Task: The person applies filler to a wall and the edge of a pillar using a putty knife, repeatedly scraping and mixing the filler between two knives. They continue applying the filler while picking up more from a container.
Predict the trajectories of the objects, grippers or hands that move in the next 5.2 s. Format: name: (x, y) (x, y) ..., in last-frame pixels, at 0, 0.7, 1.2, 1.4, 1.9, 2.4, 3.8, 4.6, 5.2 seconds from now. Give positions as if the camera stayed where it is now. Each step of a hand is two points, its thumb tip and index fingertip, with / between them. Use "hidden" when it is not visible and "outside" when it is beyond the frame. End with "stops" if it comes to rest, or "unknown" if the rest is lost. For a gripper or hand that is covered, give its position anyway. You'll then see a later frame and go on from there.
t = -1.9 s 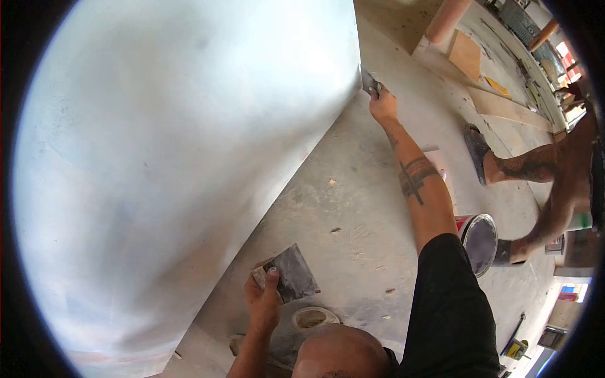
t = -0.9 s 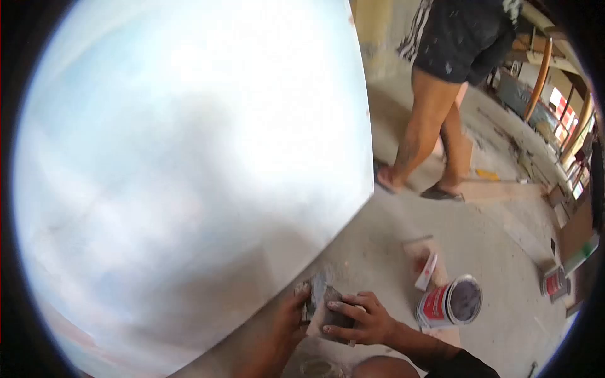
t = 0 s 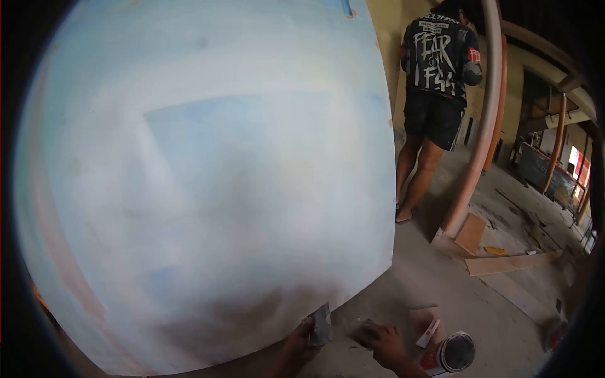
wide metal putty knife: (320, 325) (373, 373) outside (378, 370) (375, 376) (376, 375) (401, 373) outside (380, 374)
wide metal putty knife: (365, 335) (423, 357) (442, 375) (432, 354) (412, 372) outside (411, 377) (427, 361) (452, 350)
left hand: (309, 319)/(319, 316) (370, 377)/(366, 366) outside outside/(361, 372) outside/(349, 376) (366, 373)/(361, 369) (385, 365)/(391, 363) (394, 373)/(404, 377) (364, 370)/(376, 368)
right hand: (373, 346)/(355, 336) (421, 366)/(424, 357) (453, 377)/(453, 370) (439, 359)/(445, 344) outside/(423, 365) (417, 375)/(405, 366) (413, 358)/(408, 360) (441, 349)/(426, 358) (466, 344)/(452, 341)

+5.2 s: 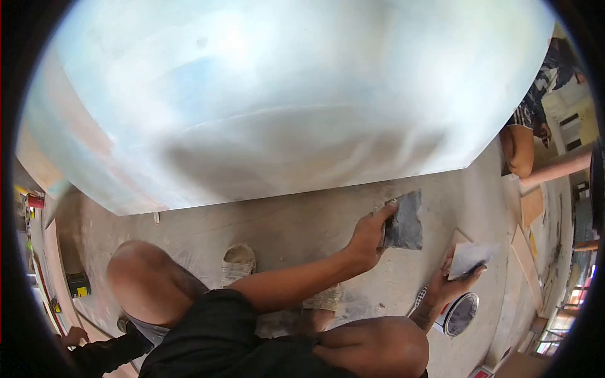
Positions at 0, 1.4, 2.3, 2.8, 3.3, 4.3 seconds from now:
wide metal putty knife: (404, 222) (392, 207) (403, 259) (390, 220) (393, 220) (400, 253)
wide metal putty knife: (471, 261) (407, 251) (456, 246) (395, 255) (402, 257) hidden
left hand: (393, 204)/(404, 210) (371, 200)/(371, 197) (403, 249)/(399, 239) (388, 205)/(379, 197) (390, 209)/(390, 208) (380, 257)/(385, 249)
right hand: (486, 268)/(477, 251) (426, 255)/(422, 252) (468, 257)/(462, 250) (409, 250)/(408, 235) (419, 249)/(413, 234) (438, 241)/(424, 241)

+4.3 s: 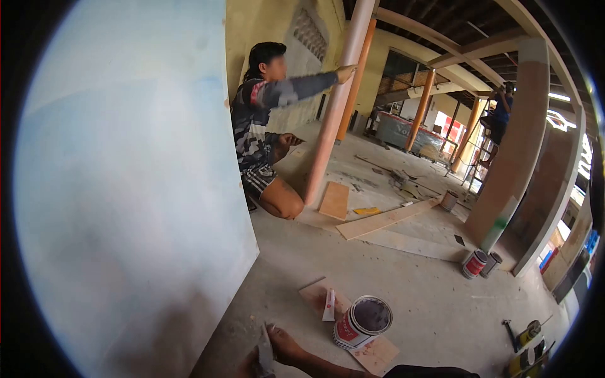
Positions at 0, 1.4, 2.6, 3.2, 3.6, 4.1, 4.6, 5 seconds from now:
wide metal putty knife: (265, 353) (236, 355) (211, 339) (225, 341) (254, 347) (252, 351) (239, 350) (213, 341)
wide metal putty knife: hidden (265, 332) (280, 327) (263, 349) (279, 335) (300, 312) (266, 356) (258, 354)
left hand: (255, 368)/(257, 361) (225, 344)/(236, 346) (203, 339)/(208, 331) (216, 342)/(218, 342) (250, 350)/(248, 350) (242, 347)/(247, 351) (225, 348)/(232, 351) (197, 341)/(206, 343)
right hand: (262, 330)/(260, 337) (268, 320)/(265, 328) (289, 323)/(289, 324) (268, 343)/(267, 343) (282, 331)/(282, 328) (313, 308)/(310, 302) (273, 346)/(268, 345) (264, 351)/(255, 342)

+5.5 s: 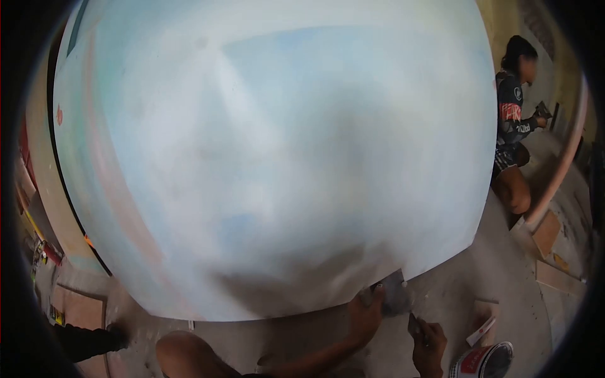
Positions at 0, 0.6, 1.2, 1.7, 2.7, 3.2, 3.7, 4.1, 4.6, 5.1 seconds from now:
wide metal putty knife: (391, 294) (388, 288) (390, 293) (387, 293) (397, 309) (407, 337) (399, 319) (400, 322) (379, 294) (418, 276)
wide metal putty knife: (415, 326) (416, 329) (411, 335) (409, 329) (403, 332) (413, 342) (448, 360) (438, 365) (398, 333) (435, 291)
left hand: (381, 287)/(379, 288) (378, 284)/(375, 282) (380, 287)/(378, 287) (376, 290)/(374, 289) (391, 309)/(391, 304) (411, 335)/(410, 332) (397, 310)/(395, 309) (390, 308)/(386, 309) (368, 280)/(367, 282) (407, 273)/(410, 265)
right hand: (418, 330)/(420, 321) (420, 332)/(421, 322) (414, 337)/(415, 324) (409, 336)/(413, 326) (399, 345)/(404, 329) (418, 346)/(427, 327) (463, 356)/(458, 353) (446, 361)/(443, 363) (409, 326)/(402, 334) (437, 297)/(442, 282)

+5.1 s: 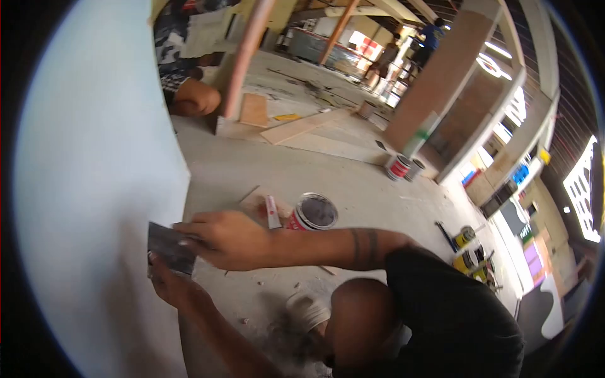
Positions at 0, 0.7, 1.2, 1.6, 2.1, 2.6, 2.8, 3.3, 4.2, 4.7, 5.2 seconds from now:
wide metal putty knife: (167, 248) (99, 287) hidden hidden hidden (228, 185) (227, 178) (196, 200) (213, 183) (240, 176) (236, 181)
wide metal putty knife: (185, 244) (118, 288) hidden hidden hidden (231, 196) (226, 189) (203, 220) (229, 208) (245, 182) (247, 183)
left hand: (157, 257)/(154, 248) (166, 251)/(161, 240) (207, 220)/(201, 218) (215, 213)/(212, 212) (227, 199)/(230, 196) (213, 189)/(226, 184) (218, 182)/(231, 179) (206, 189)/(213, 184) (198, 181)/(208, 174) (234, 175)/(234, 170) (233, 177)/(230, 168)
right hand: (192, 245)/(182, 231) (131, 310)/(125, 300) (202, 157)/(193, 169) (197, 143)/(186, 145) (158, 168)/(161, 154) (235, 207)/(234, 189) (231, 200)/(229, 180) (208, 237)/(193, 212) (233, 214)/(222, 193) (246, 184)/(244, 163) (247, 185)/(242, 164)

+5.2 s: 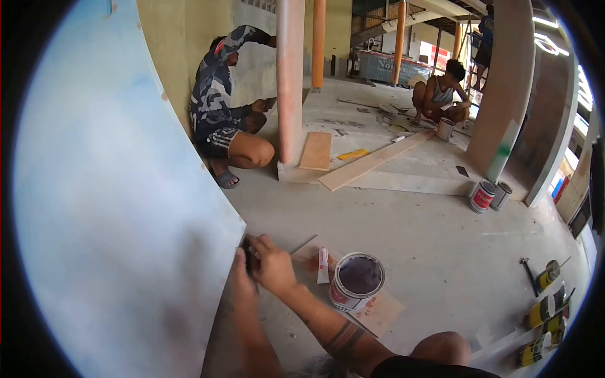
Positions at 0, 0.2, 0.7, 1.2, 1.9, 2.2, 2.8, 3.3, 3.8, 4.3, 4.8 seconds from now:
wide metal putty knife: (246, 253) (239, 253) (249, 247) (240, 249) (250, 238) (217, 234) (220, 243) (226, 250) (239, 251) (242, 248) (253, 242)
wide metal putty knife: (252, 257) (246, 260) (259, 246) (248, 252) (260, 237) (225, 252) (228, 264) (236, 266) (252, 257) (252, 258) (263, 245)
left hand: (238, 251)/(244, 239) (230, 252)/(240, 241) (243, 247)/(249, 237) (232, 247)/(239, 232) (246, 241)/(249, 225) (206, 235)/(216, 219) (206, 246)/(216, 229) (216, 252)/(221, 236) (240, 252)/(243, 234) (243, 256)/(248, 237) (260, 249)/(258, 228)
right hand: (254, 258)/(248, 239) (247, 264)/(240, 245) (256, 251)/(253, 233) (251, 254)/(246, 232) (258, 243)/(254, 221) (232, 266)/(217, 241) (231, 275)/(219, 253) (242, 274)/(232, 258) (255, 263)/(250, 244) (253, 267)/(248, 247) (264, 256)/(261, 231)

